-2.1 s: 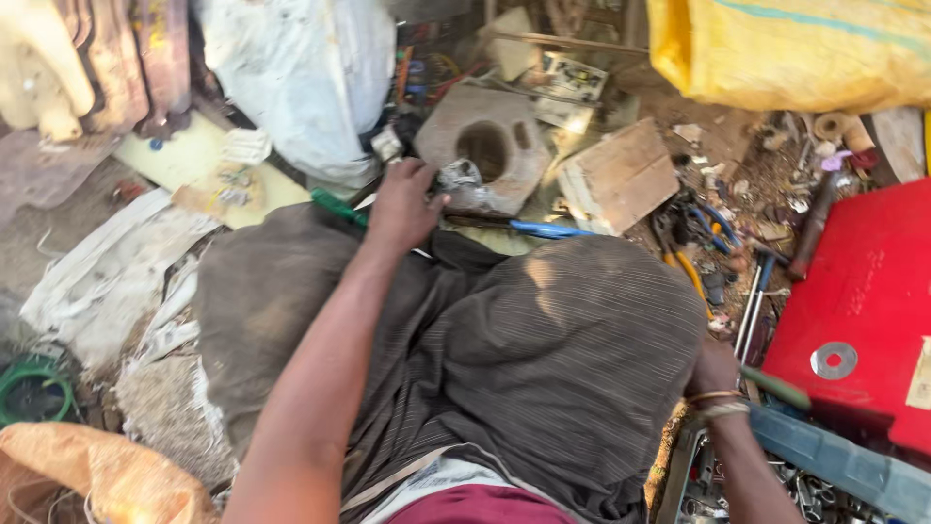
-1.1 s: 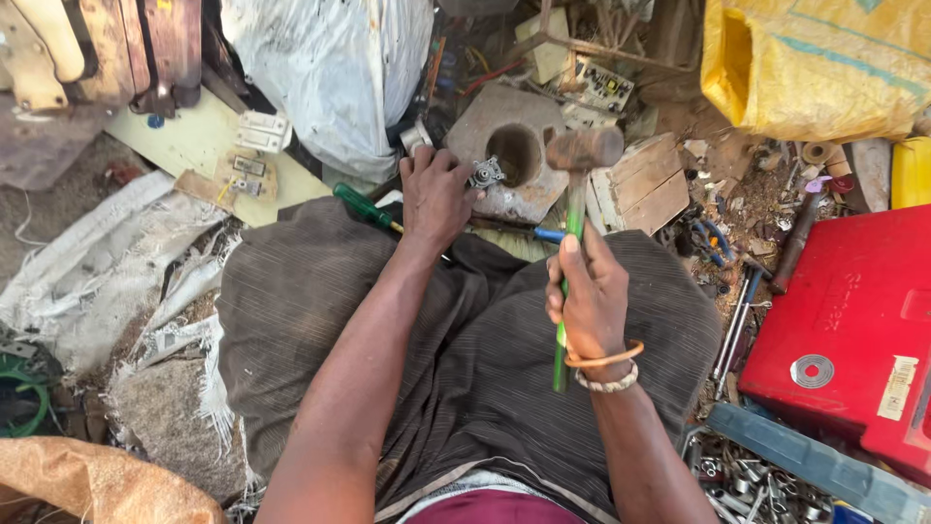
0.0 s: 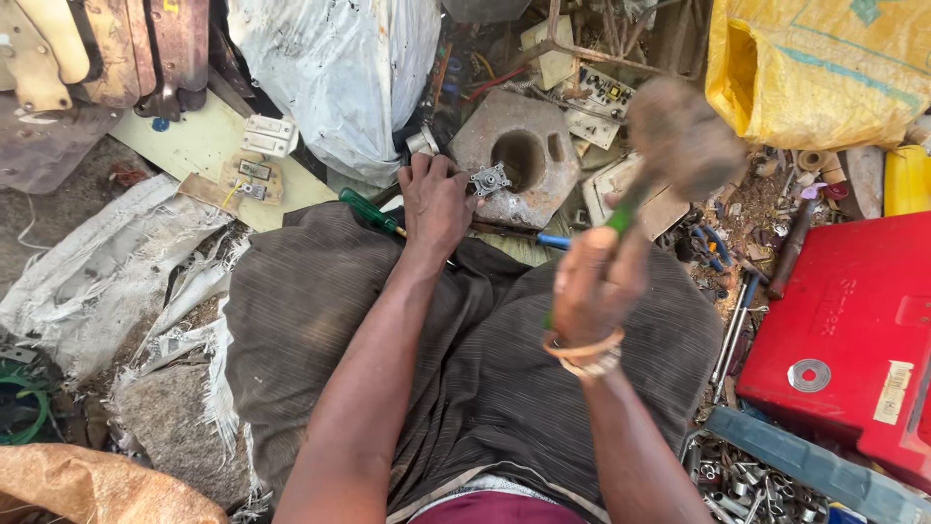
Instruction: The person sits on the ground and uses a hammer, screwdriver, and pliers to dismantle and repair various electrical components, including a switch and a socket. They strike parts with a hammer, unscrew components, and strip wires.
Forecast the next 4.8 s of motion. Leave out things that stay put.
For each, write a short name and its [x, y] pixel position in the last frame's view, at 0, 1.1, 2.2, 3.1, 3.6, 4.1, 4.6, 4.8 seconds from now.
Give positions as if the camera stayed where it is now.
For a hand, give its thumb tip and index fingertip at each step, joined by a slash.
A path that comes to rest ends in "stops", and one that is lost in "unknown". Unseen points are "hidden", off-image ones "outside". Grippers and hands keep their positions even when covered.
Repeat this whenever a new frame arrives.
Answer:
green-handled hammer: [637, 196] [541, 202] [542, 272] [519, 225] [565, 236] [528, 272] [525, 290] [525, 290]
small grey cast metal part: [489, 180] [487, 175] [491, 161] [480, 187] [476, 174] [496, 176] hidden hidden
left hand: [479, 201]/[467, 178] [474, 200]/[465, 177] [477, 174]/[466, 169] [475, 208]/[470, 179] [466, 162]/[471, 169] [499, 208]/[495, 187] [284, 184]/[278, 155] [267, 196]/[260, 165]
right hand: [579, 233]/[571, 229] [531, 224]/[526, 222] [546, 257]/[524, 259] [521, 240]/[534, 218] [558, 241]/[547, 224] [546, 242]/[550, 223] [470, 299]/[462, 283] outside

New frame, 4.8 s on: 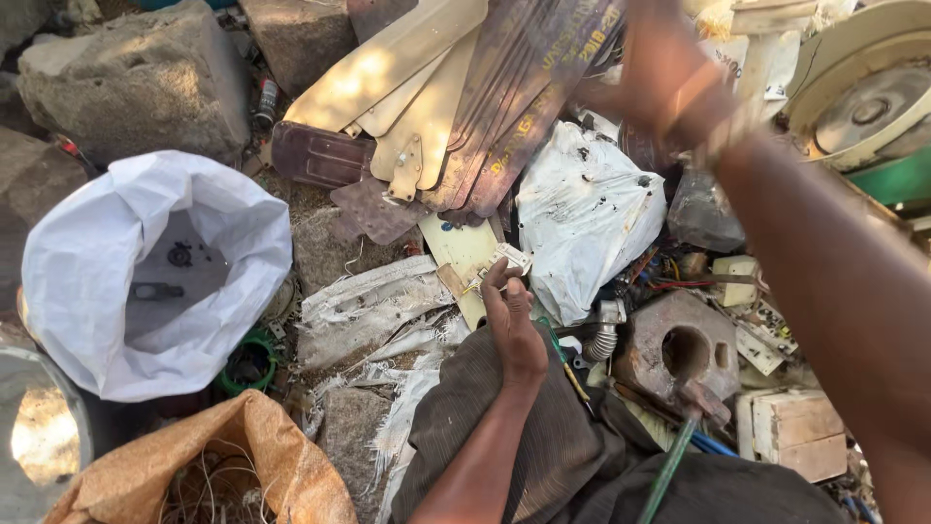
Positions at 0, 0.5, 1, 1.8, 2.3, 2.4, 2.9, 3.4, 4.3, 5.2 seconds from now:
green-handled hammer: [681, 444] [681, 444] [681, 444] [681, 444] [681, 444] [681, 444] [703, 421] [761, 365] [732, 366] [686, 446]
small grey cast metal part: hidden hidden hidden [651, 349] [618, 274] [648, 309] [657, 320] [650, 327] stops
left hand: [512, 281]/[509, 260] [508, 255]/[520, 249] [597, 270]/[603, 275] [636, 316]/[640, 336] [615, 287]/[612, 268] [645, 316]/[641, 289] [641, 335]/[643, 312] [636, 332]/[638, 315] [634, 329]/[636, 311] [654, 336]/[647, 309]
right hand: [567, 127]/[606, 67] [645, 361]/[652, 353] [675, 335]/[682, 341] [663, 362]/[673, 347] [581, 366]/[586, 342] [631, 388]/[639, 378] [687, 408]/[683, 423] [733, 372]/[759, 357] [714, 378]/[732, 362] [687, 427]/[668, 416]

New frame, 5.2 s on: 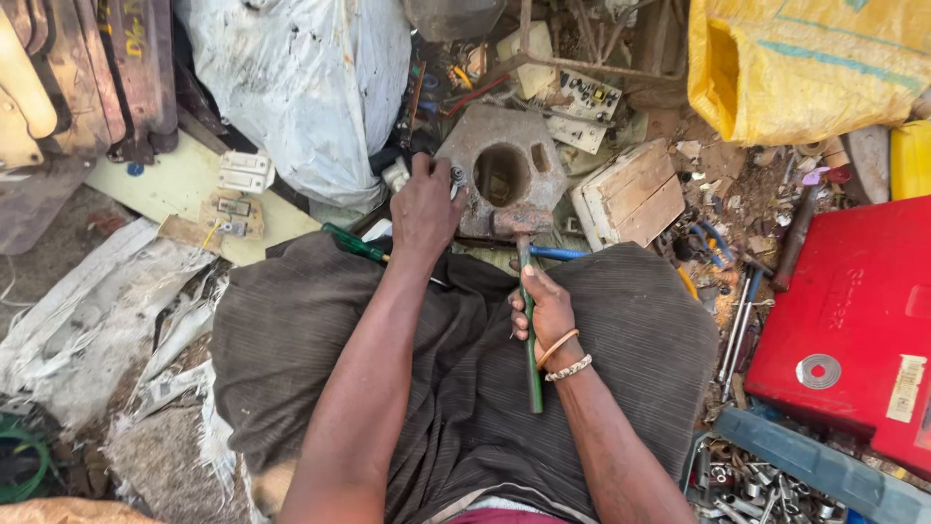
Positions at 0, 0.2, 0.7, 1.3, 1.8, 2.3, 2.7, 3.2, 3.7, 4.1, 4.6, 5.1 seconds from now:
green-handled hammer: [527, 291] [538, 267] [524, 301] [524, 213] [552, 197] [527, 310] [514, 332] stops
small grey cast metal part: [457, 180] [457, 182] [454, 173] [456, 183] [453, 169] [452, 180] [468, 184] [422, 236] [115, 67] hidden hidden hidden
left hand: [466, 190]/[447, 164] [466, 193]/[447, 164] [458, 187]/[439, 157] [460, 195]/[445, 169] [463, 196]/[444, 159] [465, 172]/[447, 155] [452, 163]/[442, 145] [201, 171]/[175, 136] [162, 190]/[177, 165] [355, 173]/[356, 162] [472, 187]/[459, 174] [498, 213]/[502, 197]
right hand: [528, 267]/[514, 260] [535, 252]/[523, 254] [520, 269]/[508, 266] [514, 212]/[534, 185] [539, 228]/[541, 217] [528, 247]/[535, 240] [510, 144]/[461, 152] [424, 185]/[404, 190] [144, 49]/[121, 36] [664, 259]/[631, 254] [642, 252]/[611, 243] [560, 197]/[496, 203]

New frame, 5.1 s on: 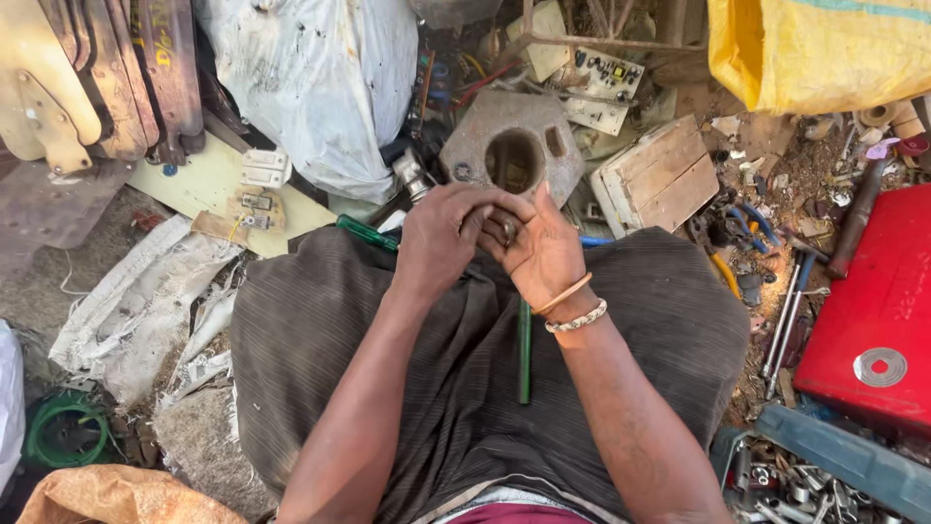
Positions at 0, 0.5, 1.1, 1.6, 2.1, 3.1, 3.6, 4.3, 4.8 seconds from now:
green-handled screwdriver: [375, 237] [375, 237] [375, 237] [375, 237] [375, 237] [375, 237] [375, 237] [641, 273] hidden
left hand: [484, 196]/[488, 178] [503, 234]/[503, 212] [360, 154]/[360, 143] [367, 139]/[361, 134] [338, 134]/[330, 130] [257, 171]/[257, 142] [430, 223]/[429, 225] [534, 240]/[509, 226] [479, 234]/[456, 232]
right hand: [553, 175]/[486, 185] [561, 182]/[487, 187] [449, 175]/[464, 155] [327, 135]/[344, 130] outside [568, 276]/[540, 263] [562, 270]/[538, 267] [664, 260]/[639, 238] [754, 349]/[760, 335]

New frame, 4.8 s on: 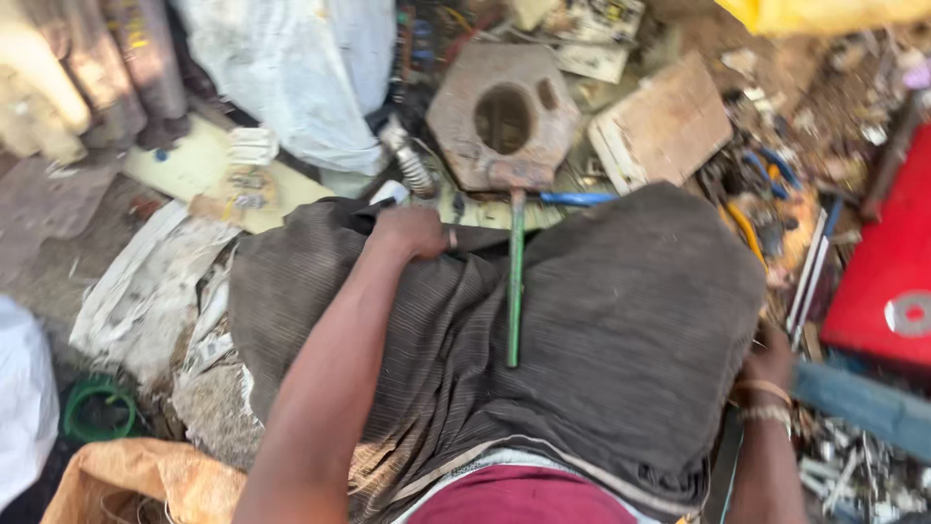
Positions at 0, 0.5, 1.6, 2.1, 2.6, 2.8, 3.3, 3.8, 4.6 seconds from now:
corrugated metal pipe with flanges: [410, 163] [400, 182] [466, 173] [464, 181] hidden hidden hidden hidden hidden
white plastic casing: [390, 192] [390, 192] [390, 192] [390, 192] [390, 192] [390, 192] [390, 192] [390, 185] [434, 163]
left hand: [448, 221]/[429, 221] [393, 163]/[391, 170] [387, 199]/[373, 172] [170, 173]/[167, 162] [184, 169]/[187, 163] [185, 156]/[188, 148] [282, 126]/[281, 120] [387, 195]/[377, 179] [418, 182]/[406, 157]
right hand: [750, 324]/[758, 310] [666, 220]/[670, 213] [482, 194]/[496, 159] [442, 200]/[429, 156] outside [378, 200]/[377, 166] [625, 211]/[592, 204] [604, 222]/[573, 211] [492, 211]/[535, 167]

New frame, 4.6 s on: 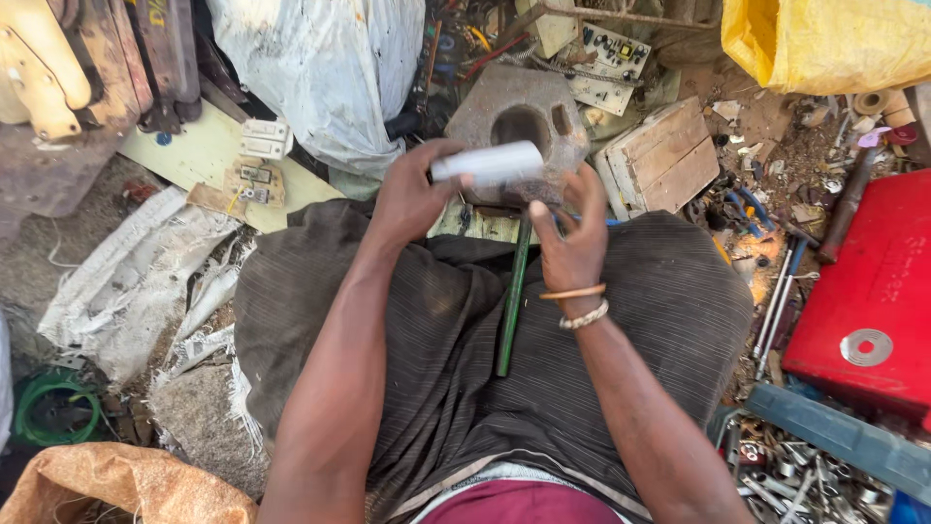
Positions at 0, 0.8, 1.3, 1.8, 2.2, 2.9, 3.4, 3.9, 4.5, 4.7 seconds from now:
green-handled hammer: [518, 269] [540, 205] [602, 185] [547, 230] [520, 298] [507, 317] stops
white plastic casing: [487, 163] [476, 163] [492, 164] [505, 182] [512, 180] [560, 227] [573, 259] [572, 229] hidden hidden
narrow green circuit board: hidden hidden hidden hidden hidden [565, 232] [563, 229] [553, 178] [495, 146] [515, 167]
left hand: [470, 180]/[459, 154] [449, 189]/[452, 166] [455, 186]/[453, 173] [474, 201]/[471, 166] [487, 196]/[480, 171] [541, 228]/[546, 214] [553, 247]/[554, 211] [531, 214]/[536, 205] [494, 167]/[505, 170] [515, 182]/[520, 171]
right hand: [535, 216]/[580, 179] [531, 214]/[549, 183] [575, 236]/[578, 214] [532, 253]/[554, 223] [520, 287]/[501, 289] [582, 229]/[577, 216] [583, 225]/[579, 222] [637, 222]/[596, 199] [901, 351]/outside [906, 336]/outside

